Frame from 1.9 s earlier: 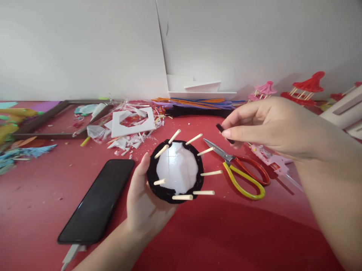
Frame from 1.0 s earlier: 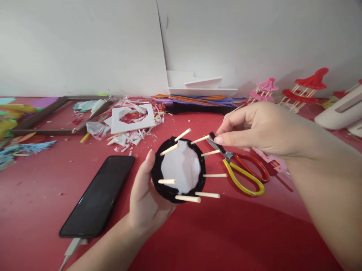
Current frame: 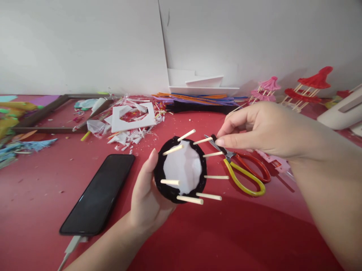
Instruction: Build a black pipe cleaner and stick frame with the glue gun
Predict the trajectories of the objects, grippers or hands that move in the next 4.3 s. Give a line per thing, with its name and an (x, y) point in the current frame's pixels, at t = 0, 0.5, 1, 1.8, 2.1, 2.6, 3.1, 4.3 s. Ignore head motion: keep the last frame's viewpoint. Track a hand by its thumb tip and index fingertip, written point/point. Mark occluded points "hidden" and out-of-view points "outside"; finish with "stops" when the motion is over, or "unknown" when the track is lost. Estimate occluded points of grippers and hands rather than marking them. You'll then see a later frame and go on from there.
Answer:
round black-rimmed base with sticks: (180, 169) (178, 168) (178, 168) (178, 168) (177, 168) (178, 168) (172, 163) (173, 166)
short black pipe cleaner piece: (219, 144) (216, 142) (215, 141) (215, 140) (215, 139) (216, 140) (197, 127) (199, 128)
left hand: (163, 150)/(181, 146) (159, 151)/(173, 146) (158, 148)/(179, 144) (154, 148)/(178, 142) (154, 149)/(176, 142) (155, 149)/(178, 143) (147, 144)/(174, 142) (147, 145)/(175, 143)
right hand: (217, 142)/(223, 144) (222, 142)/(226, 144) (225, 151)/(232, 153) (226, 151)/(231, 151) (229, 149)/(232, 149) (229, 151)/(232, 154) (221, 133)/(213, 129) (214, 139)/(205, 137)

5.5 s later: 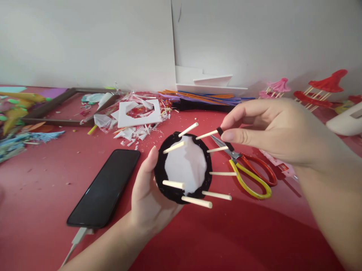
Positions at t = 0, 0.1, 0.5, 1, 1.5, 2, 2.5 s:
short black pipe cleaner piece: (225, 139) (227, 139) (229, 142) (233, 147) (232, 148) (209, 129) (203, 133)
left hand: (162, 148)/(180, 143) (162, 150)/(177, 143) (165, 154)/(184, 149) (171, 157)/(186, 153) (170, 159)/(183, 156) (164, 150)/(183, 144) (161, 142)/(185, 143)
right hand: (219, 137)/(223, 131) (219, 137)/(225, 132) (222, 139)/(228, 132) (224, 140)/(232, 133) (224, 140)/(232, 134) (268, 86)/(264, 109) (304, 161)/(283, 150)

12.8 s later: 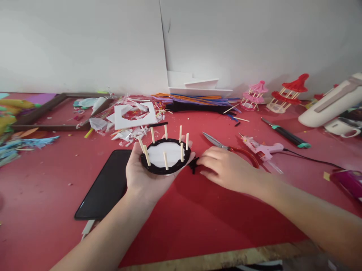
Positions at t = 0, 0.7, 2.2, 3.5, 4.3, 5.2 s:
short black pipe cleaner piece: (157, 124) (152, 123) (170, 128) (175, 130) (172, 128) (169, 126)
short black pipe cleaner piece: hidden hidden (209, 131) (203, 137) (200, 136) (198, 135)
left hand: (143, 141)/(165, 134) (139, 140)/(159, 133) (133, 142)/(159, 126) (136, 142)/(165, 128) (134, 140)/(165, 128) (130, 139)/(166, 130)
right hand: (202, 170)/(197, 168) (191, 157)/(194, 160) (205, 130)/(208, 134) (199, 135)/(205, 140) (200, 137)/(205, 140) (203, 140)/(207, 141)

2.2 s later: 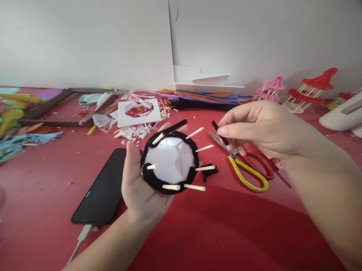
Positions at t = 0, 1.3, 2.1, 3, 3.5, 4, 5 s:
short black pipe cleaner piece: (175, 127) (180, 129) (177, 127) (174, 126) (174, 126) (186, 132) (189, 135)
short black pipe cleaner piece: (220, 132) (212, 140) (209, 138) (207, 137) (207, 137) (216, 145) (218, 146)
left hand: (134, 142)/(162, 125) (137, 141)/(169, 126) (134, 140)/(169, 127) (130, 138)/(170, 129) (132, 137)/(173, 130) stops
right hand: (216, 132)/(219, 136) (207, 137)/(214, 142) (209, 139)/(213, 142) (213, 143)/(216, 144) (211, 146)/(216, 145) (210, 141)/(217, 138) (212, 140)/(219, 138)

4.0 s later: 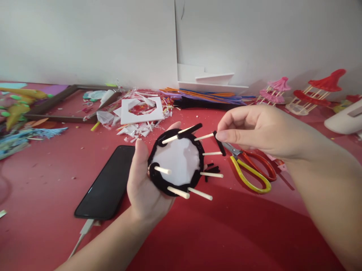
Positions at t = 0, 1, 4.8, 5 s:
round black-rimmed base with sticks: (176, 162) (177, 162) (186, 163) (186, 163)
short black pipe cleaner piece: (189, 130) (193, 133) (186, 147) (186, 147)
short black pipe cleaner piece: (220, 144) (221, 145) (215, 135) (215, 135)
pink glue gun: (281, 163) (281, 163) (288, 171) (288, 171)
left hand: (142, 133)/(177, 125) (143, 135)/(179, 127) (163, 136)/(191, 133) (162, 136)/(190, 133)
right hand: (213, 140)/(221, 137) (216, 139)/(223, 137) (263, 174)/(261, 173) (263, 175)/(264, 175)

